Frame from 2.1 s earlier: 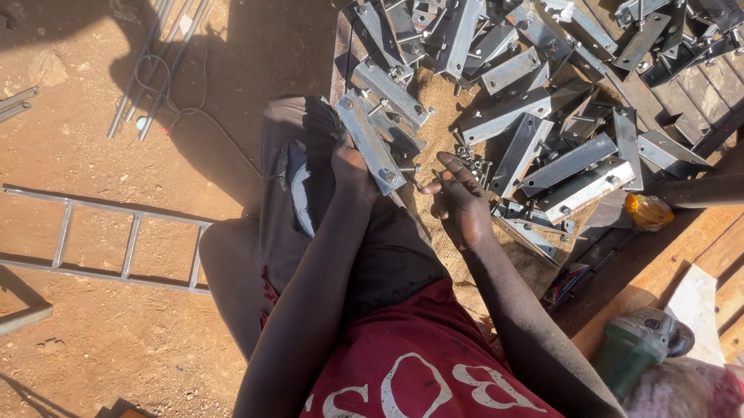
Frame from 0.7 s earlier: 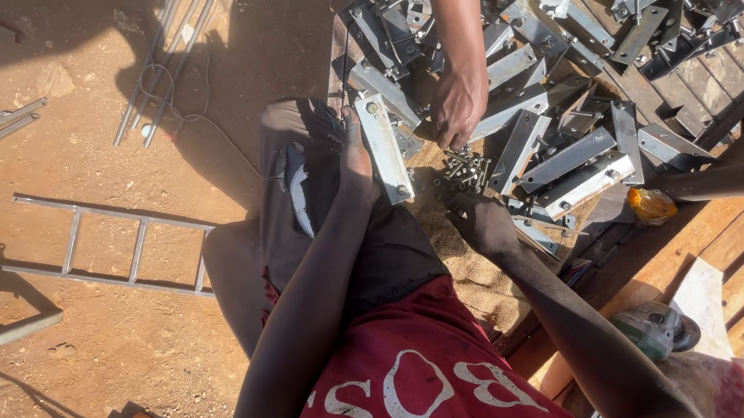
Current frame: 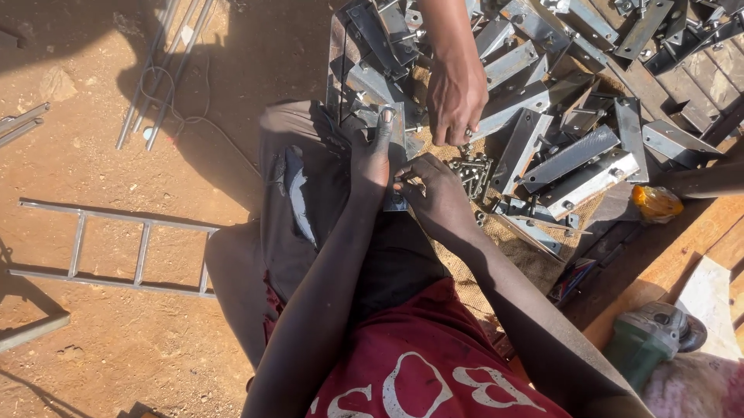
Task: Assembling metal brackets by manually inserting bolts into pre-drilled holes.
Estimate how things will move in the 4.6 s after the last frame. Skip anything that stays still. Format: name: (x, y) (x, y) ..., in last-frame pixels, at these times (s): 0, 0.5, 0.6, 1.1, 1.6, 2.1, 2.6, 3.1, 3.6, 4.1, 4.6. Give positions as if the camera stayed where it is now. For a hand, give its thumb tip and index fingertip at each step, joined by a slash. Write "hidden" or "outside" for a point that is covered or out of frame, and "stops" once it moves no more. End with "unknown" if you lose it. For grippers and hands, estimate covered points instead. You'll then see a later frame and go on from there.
grey steel angle bracket: (395, 157) (392, 163) (389, 163) (379, 165) (381, 166) (382, 167) (379, 167) (381, 167) (383, 167) (380, 164) (416, 172)
small steel nut: hidden hidden hidden (402, 114) (399, 117) (401, 119) (396, 120) (398, 120) (396, 118) (386, 118) hidden
left hand: (385, 109)/(368, 121) (402, 122)/(384, 120) (385, 114)/(373, 110) (357, 111)/(380, 128) (363, 114)/(378, 120) (367, 113)/(381, 124) (362, 117)/(379, 120) (365, 117)/(382, 118) (362, 117)/(382, 122) (353, 114)/(351, 116) (412, 138)/(411, 137)
right hand: (393, 182)/(397, 173) (395, 204)/(398, 192) (388, 203)/(391, 191) (404, 112)/(409, 108) (398, 121)/(395, 111) (407, 101)/(398, 121) (425, 109)/(426, 82) (419, 107)/(432, 70) (413, 120)/(421, 63) (398, 220)/(401, 207) (425, 151)/(425, 148)

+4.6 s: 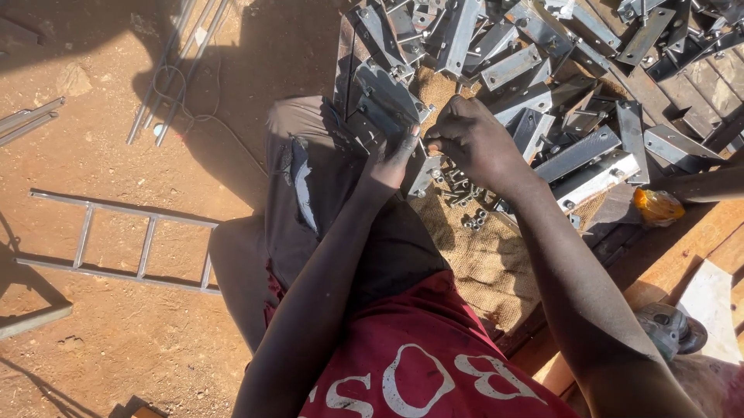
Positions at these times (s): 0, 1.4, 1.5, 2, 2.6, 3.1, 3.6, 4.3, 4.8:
grey steel angle bracket: (421, 165) (411, 153) (411, 154) (411, 160) (410, 161) (413, 162) (412, 165) stops
left hand: (418, 130)/(417, 131) (427, 139)/(428, 145) (425, 138)/(427, 143) (420, 142)/(417, 137) (422, 140)/(414, 132) (419, 141)/(420, 139) (432, 142)/(432, 143) (422, 145)/(420, 147) (426, 148)/(421, 140)
right hand: (430, 142)/(430, 138) (424, 131)/(430, 127) (421, 131)/(428, 127) (423, 134)/(429, 134) (427, 133)/(424, 122) (421, 141)/(422, 139) (427, 140)/(424, 134) (431, 133)/(428, 122) (453, 125)/(443, 109)

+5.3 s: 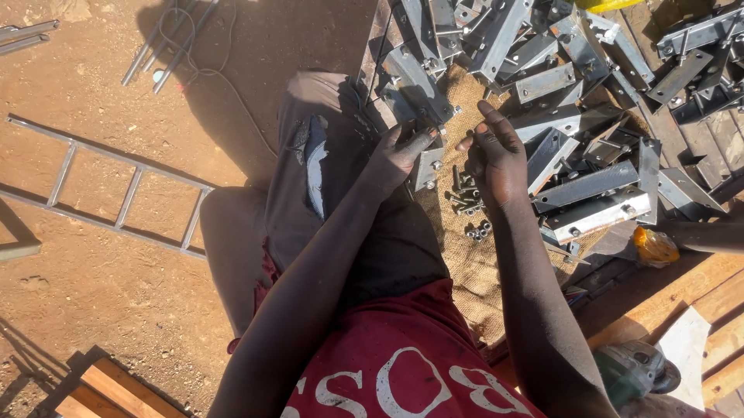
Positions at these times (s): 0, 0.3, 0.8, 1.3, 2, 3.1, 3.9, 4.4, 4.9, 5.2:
grey steel angle bracket: (428, 161) (430, 159) (427, 161) (426, 157) (437, 63) stops
grey steel angle bracket: (550, 159) (550, 159) (550, 159) (550, 159) hidden (421, 126) (423, 120) (423, 124) stops
steel bolt: hidden hidden hidden hidden hidden hidden hidden (477, 156) (462, 164) (457, 171)
left hand: (441, 134)/(437, 125) (448, 132)/(448, 123) (442, 124)/(441, 114) (439, 146)/(439, 122) (366, 92)/(396, 93) (421, 118)/(428, 117) (419, 126)/(420, 118) (422, 123)/(415, 117) (420, 124)/(413, 123) (418, 122)/(412, 124)
right hand: (481, 126)/(479, 104) (462, 127)/(474, 88) (454, 123)/(450, 114) (459, 118)/(438, 127) (522, 66)/(516, 64) (466, 163)/(464, 160) (445, 181)/(461, 175) (465, 165)/(471, 158) (460, 164)/(460, 160) (462, 160)/(465, 157)

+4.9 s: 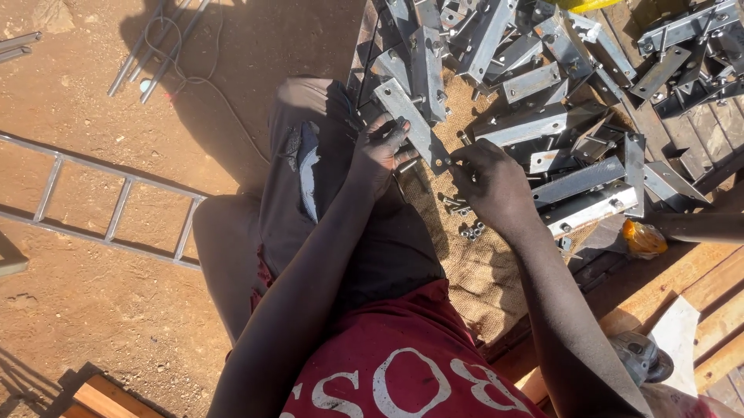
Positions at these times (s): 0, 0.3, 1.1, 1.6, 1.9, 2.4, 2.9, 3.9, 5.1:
grey steel angle bracket: (413, 127) (413, 127) (425, 143) (426, 151) (424, 149) (414, 138) (404, 134) (404, 145) (402, 146)
steel bolt: (453, 163) (449, 169) (438, 186) (428, 192) (423, 193) (414, 181) (417, 160) (409, 177) (405, 179)
steel bolt: hidden hidden (438, 107) (432, 96) (427, 104) (404, 97) (406, 106) (407, 122) (401, 126)
left hand: (411, 125)/(403, 124) (409, 123)/(403, 125) (431, 137)/(428, 128) (423, 143)/(432, 135) (419, 141)/(412, 127) (426, 123)/(414, 108) (403, 102)/(396, 110) (322, 128)/(366, 100) (381, 93)/(417, 94)
right hand: (451, 163)/(451, 159) (453, 159)/(457, 156) (442, 110)/(431, 88) (432, 100)/(440, 90) (429, 111)/(429, 95) (454, 118)/(449, 100) (462, 166)/(461, 160) (424, 100)/(424, 90) (444, 100)/(437, 68)

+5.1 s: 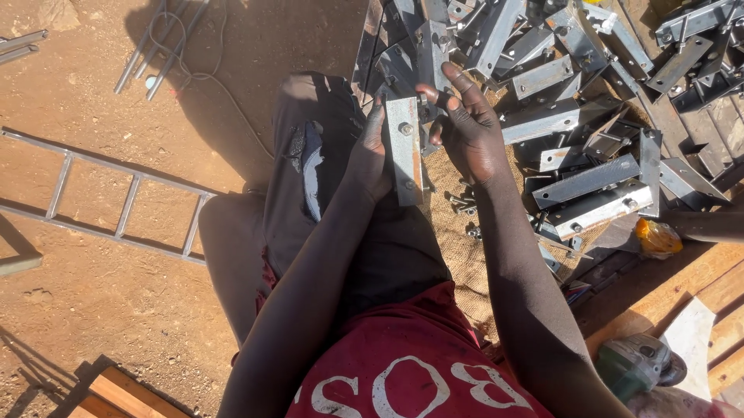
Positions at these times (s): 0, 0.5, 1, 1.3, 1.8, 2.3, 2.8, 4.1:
steel bolt: (405, 129) (408, 130) (406, 132) (405, 133) (410, 135) (409, 136) (406, 135) (428, 129)
left hand: (383, 95)/(421, 95) (391, 98)/(419, 95) (386, 98)/(418, 86) (387, 104)/(413, 91) (393, 106)/(418, 97) (396, 103)/(425, 96) (391, 102)/(419, 106) (402, 113)/(417, 130)
right hand: (448, 102)/(442, 68) (432, 116)/(444, 73) (447, 82)/(439, 128) (441, 81)/(429, 115) (446, 81)/(434, 118) (437, 85)/(433, 131) (443, 100)/(437, 90) (448, 160)/(453, 155)

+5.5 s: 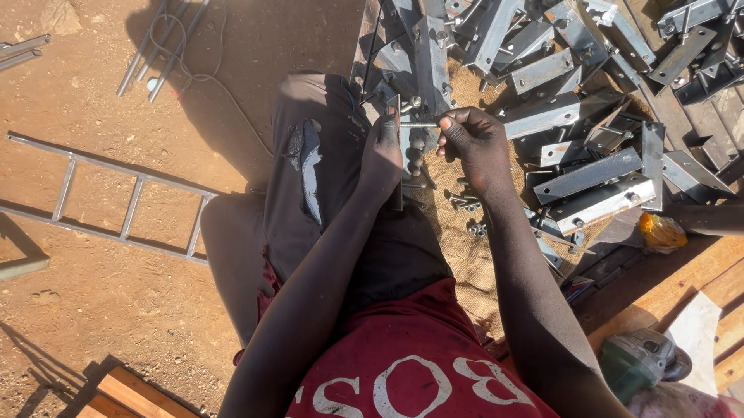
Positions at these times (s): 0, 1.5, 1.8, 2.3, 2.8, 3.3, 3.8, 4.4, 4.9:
grey steel angle bracket: (400, 153) (402, 153) (401, 150) (397, 151) (402, 154) (419, 145) (448, 164) (423, 159) (413, 151)
steel bolt: (416, 186) (415, 183) (415, 182) (411, 182) hidden hidden hidden (439, 184) (435, 183)
steel bolt: (418, 124) (412, 119) (412, 118) (403, 115) (418, 123) hidden hidden (438, 146) (434, 137)
left hand: (390, 104)/(405, 116) (403, 106)/(409, 109) (390, 109)/(383, 103) (390, 127)/(384, 109) (401, 110)/(402, 125) (403, 103)/(399, 121) (465, 154)/(460, 125) (416, 120)/(412, 111) (402, 115)/(412, 113)
right hand: (442, 117)/(441, 123) (450, 128)/(471, 85) (459, 124)/(468, 91) (422, 173)/(422, 172) (450, 172)/(449, 170) (437, 176)/(433, 176) (483, 130)/(468, 138) (474, 170)/(475, 170) (461, 157)/(465, 153)

